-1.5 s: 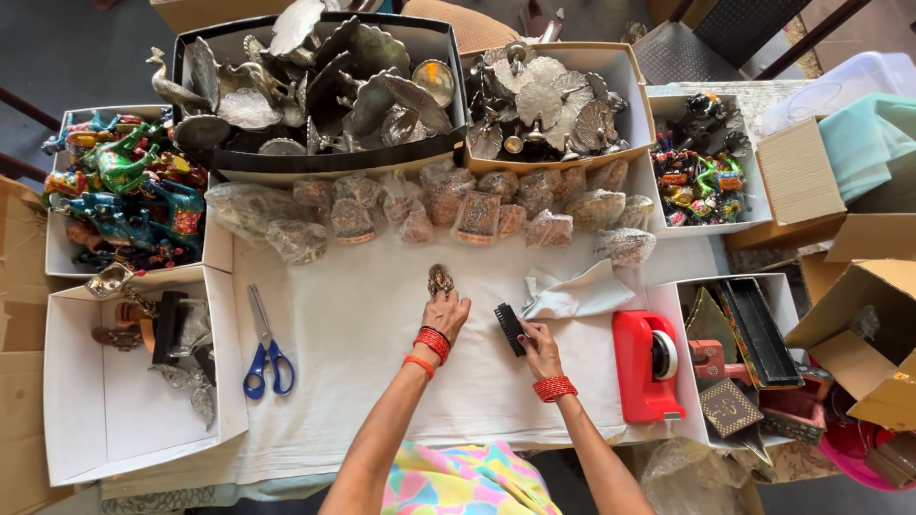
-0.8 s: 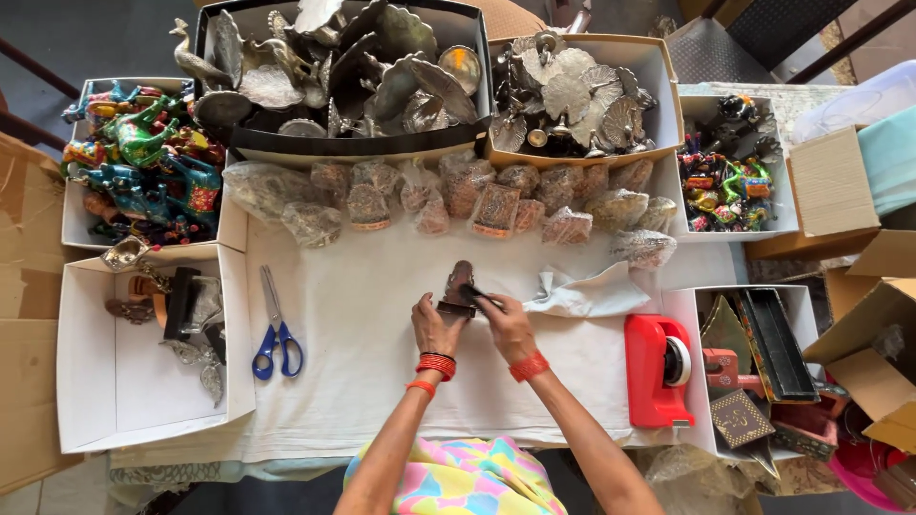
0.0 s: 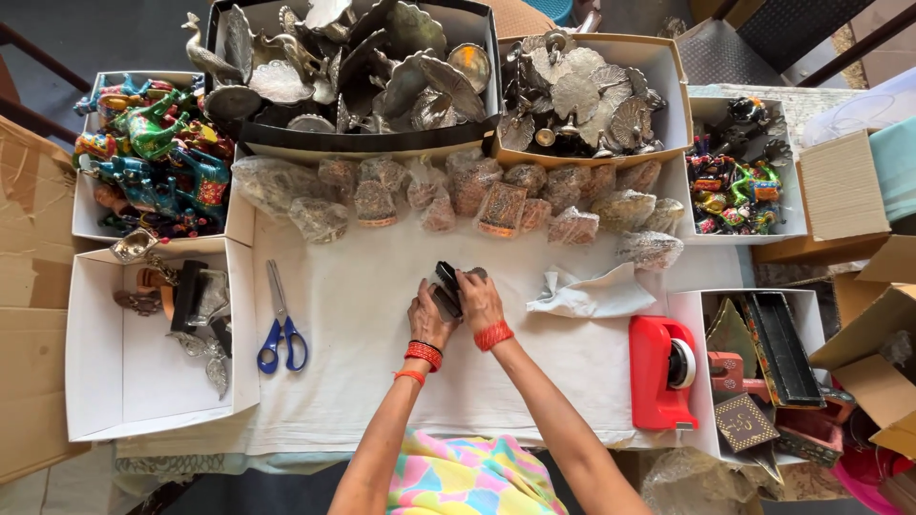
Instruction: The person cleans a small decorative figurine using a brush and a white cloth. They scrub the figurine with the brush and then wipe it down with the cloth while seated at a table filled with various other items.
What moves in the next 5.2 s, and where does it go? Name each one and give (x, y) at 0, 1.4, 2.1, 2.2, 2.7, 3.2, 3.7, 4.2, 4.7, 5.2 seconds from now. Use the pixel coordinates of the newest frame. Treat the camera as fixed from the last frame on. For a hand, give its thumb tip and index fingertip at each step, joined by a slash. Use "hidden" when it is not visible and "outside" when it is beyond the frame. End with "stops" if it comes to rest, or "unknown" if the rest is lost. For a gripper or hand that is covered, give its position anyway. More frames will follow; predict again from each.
black brush: (449, 280) (454, 297) (467, 288) (482, 266) (465, 288) (464, 298) (465, 273) (464, 267) (463, 276) (468, 268)
left hand: (460, 317)/(426, 277) (457, 319)/(441, 285) (461, 318)/(440, 288) (465, 322)/(441, 293) (462, 320)/(439, 297) (463, 320)/(439, 296) (465, 321)/(441, 298) (465, 322)/(441, 296) (466, 321)/(430, 288) (467, 322)/(430, 288)
right hand: (463, 290)/(457, 268) (478, 311)/(463, 290) (478, 316)/(467, 291) (486, 287)/(482, 267) (474, 312)/(465, 290) (477, 312)/(470, 293) (484, 293)/(471, 272) (485, 288)/(467, 265) (485, 293)/(471, 274) (482, 288)/(472, 271)

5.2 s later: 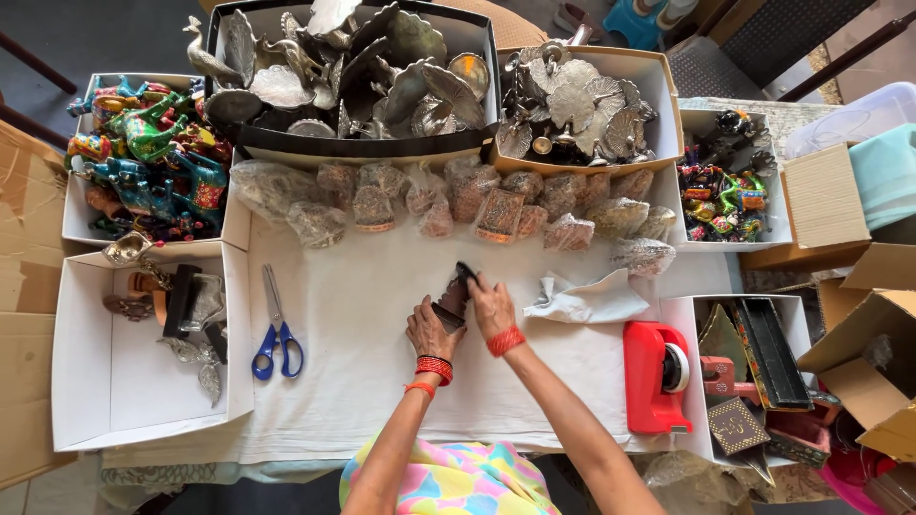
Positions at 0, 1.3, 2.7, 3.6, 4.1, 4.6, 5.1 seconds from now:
black brush: (467, 275) (459, 300) (474, 268) (476, 284) (458, 265) (464, 265) (465, 285)
left hand: (465, 329)/(428, 295) (464, 330)/(432, 298) (445, 318)/(442, 306) stops
right hand: (481, 294)/(470, 278) (476, 325)/(467, 301) (483, 295)/(476, 276) (487, 306)/(477, 288) (476, 285)/(461, 257) (486, 288)/(474, 259) (489, 305)/(471, 279)

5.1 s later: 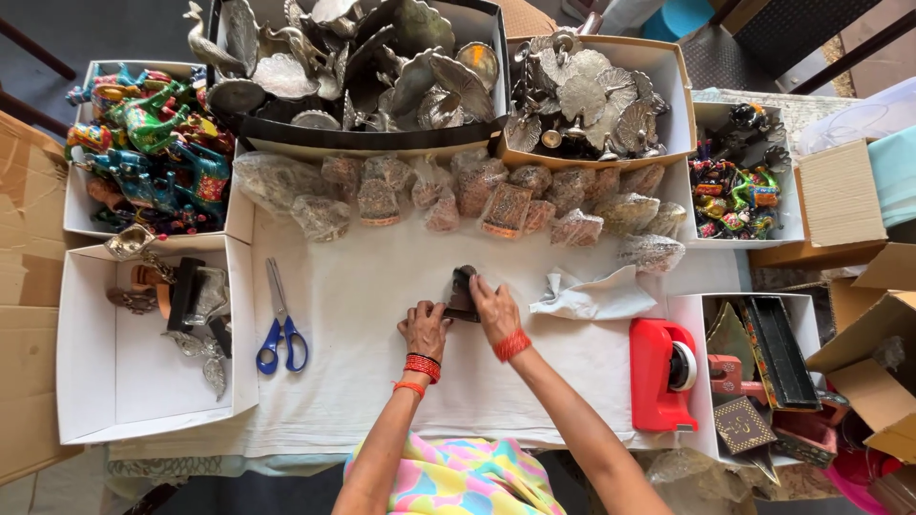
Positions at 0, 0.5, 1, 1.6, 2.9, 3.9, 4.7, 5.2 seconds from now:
small copper figurine: (462, 295) (469, 292) (466, 295) (466, 289) (465, 278) (462, 273) (472, 290) (470, 297)
black brush: (465, 282) (461, 309) (474, 279) (453, 308) (446, 289) (439, 269) (495, 302) (482, 278)
left hand: (445, 320)/(444, 307) (444, 319)/(445, 306) (448, 319)/(447, 304) (434, 309)/(424, 286) (442, 314)/(428, 264) (456, 309)/(433, 272) (482, 319)/(455, 287) (477, 325)/(446, 281)
right hand: (489, 303)/(471, 276) (491, 325)/(471, 301) (493, 298)/(483, 275) (482, 332)/(466, 306) (468, 314)/(458, 286) (456, 287)/(447, 261) (502, 318)/(510, 288) (498, 299)/(491, 274)

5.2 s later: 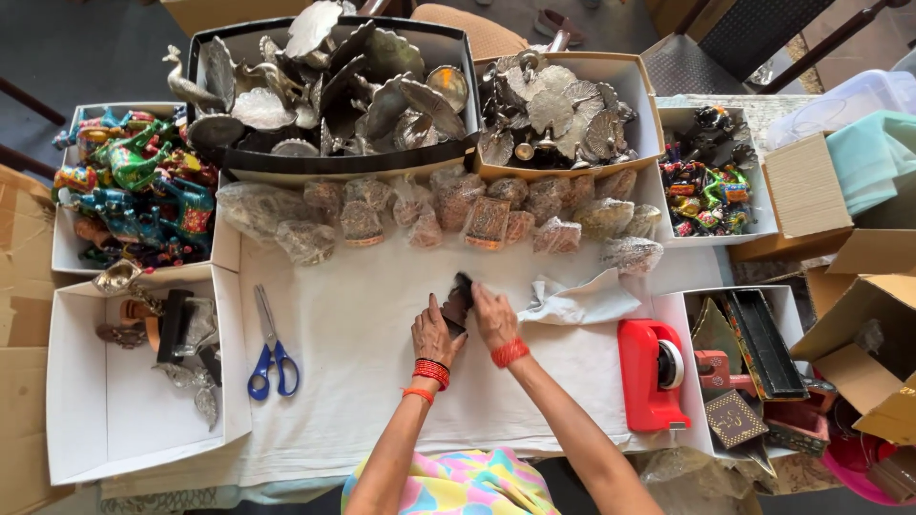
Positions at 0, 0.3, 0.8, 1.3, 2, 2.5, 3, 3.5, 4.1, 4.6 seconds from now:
small copper figurine: (455, 308) (456, 304) (453, 308) (451, 309) (454, 309) (437, 298) (440, 300) (453, 300) (458, 312) (455, 324)
black brush: (465, 288) (468, 282) (459, 289) (456, 295) (468, 273) (506, 320) (494, 314) (455, 291) (460, 307) (460, 320)
left hand: (464, 335)/(430, 293) (462, 337)/(424, 293) (462, 338)/(423, 296) (459, 334)/(424, 295) (462, 341)/(430, 303) (424, 305)/(427, 314) (448, 330)/(416, 304) (462, 337)/(437, 310) (433, 329)/(441, 315) (449, 332)/(443, 315)
right hand: (482, 307)/(474, 283) (481, 304)/(475, 281) (480, 306)/(467, 282) (479, 310)/(463, 288) (481, 292)/(476, 272) (508, 330)/(517, 308) (495, 326)/(506, 302) (471, 307)/(463, 284) (479, 325)/(469, 302) (479, 340)/(471, 315)

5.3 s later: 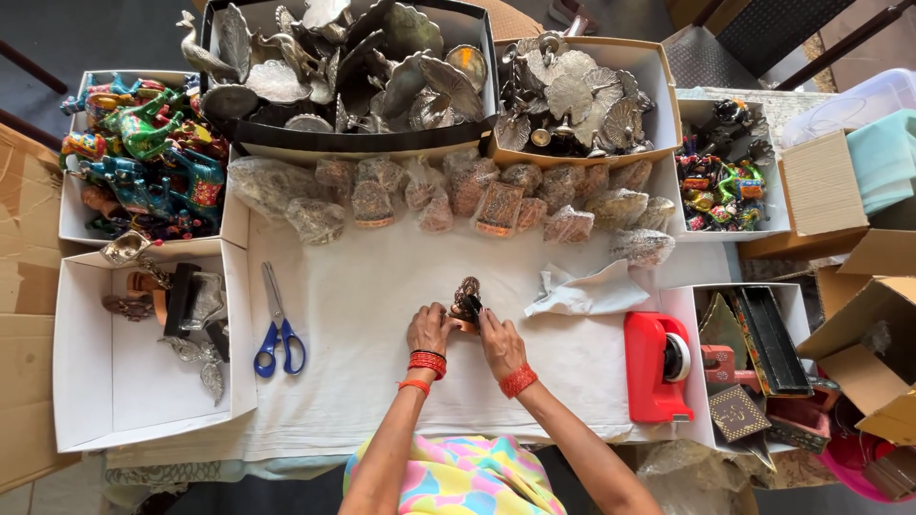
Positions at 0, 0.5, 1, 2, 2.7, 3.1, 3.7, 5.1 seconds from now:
black brush: (474, 308) (470, 307) (458, 300) (436, 306) (450, 311) (440, 309) (447, 303) (446, 284)
left hand: (457, 323)/(443, 315) (455, 322)/(440, 315) (454, 322)/(435, 311) (446, 314)/(420, 300) stops
right hand: (489, 331)/(483, 307) (490, 328)/(480, 303) (485, 318)/(468, 292) (460, 320)/(446, 298) (479, 324)/(460, 304) (465, 322)/(448, 302) (474, 317)/(455, 295) (468, 303)/(456, 278)

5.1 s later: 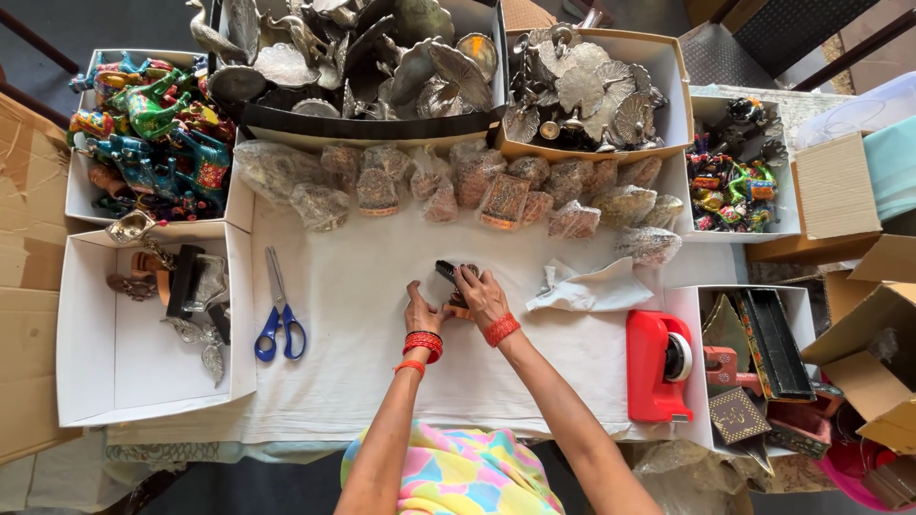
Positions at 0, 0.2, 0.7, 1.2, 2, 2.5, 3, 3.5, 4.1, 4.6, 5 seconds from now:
small copper figurine: (462, 293) (468, 292) (465, 294) (466, 294) (467, 293) (467, 291) (466, 288) (468, 302) (459, 310) (458, 304) (448, 319)
black brush: (448, 273) (466, 300) (463, 263) (470, 257) (483, 256) (539, 313) (548, 328) stops
white wiping cloth: (590, 288) (590, 288) (590, 288) (590, 288) (590, 288) (590, 288) (601, 281) (638, 289) (491, 311) (467, 279) (483, 310)
left hand: (451, 313)/(417, 284) (454, 314)/(420, 284) (452, 314)/(418, 283) (454, 314)/(418, 284) (455, 315)/(420, 285) (469, 316)/(442, 295) (474, 313)/(446, 295) (485, 325)/(452, 306) (439, 303)/(438, 296) (456, 318)/(463, 284) (417, 310)/(457, 288)
right hand: (470, 293)/(458, 268) (497, 323)/(478, 297) (485, 286)/(472, 258) (491, 277)/(478, 253) (494, 269)/(490, 249) (560, 306)/(564, 294) (564, 276)/(607, 283) (640, 298)/(651, 298) (502, 332)/(508, 311) (480, 320)/(485, 284) (464, 363)/(468, 333)

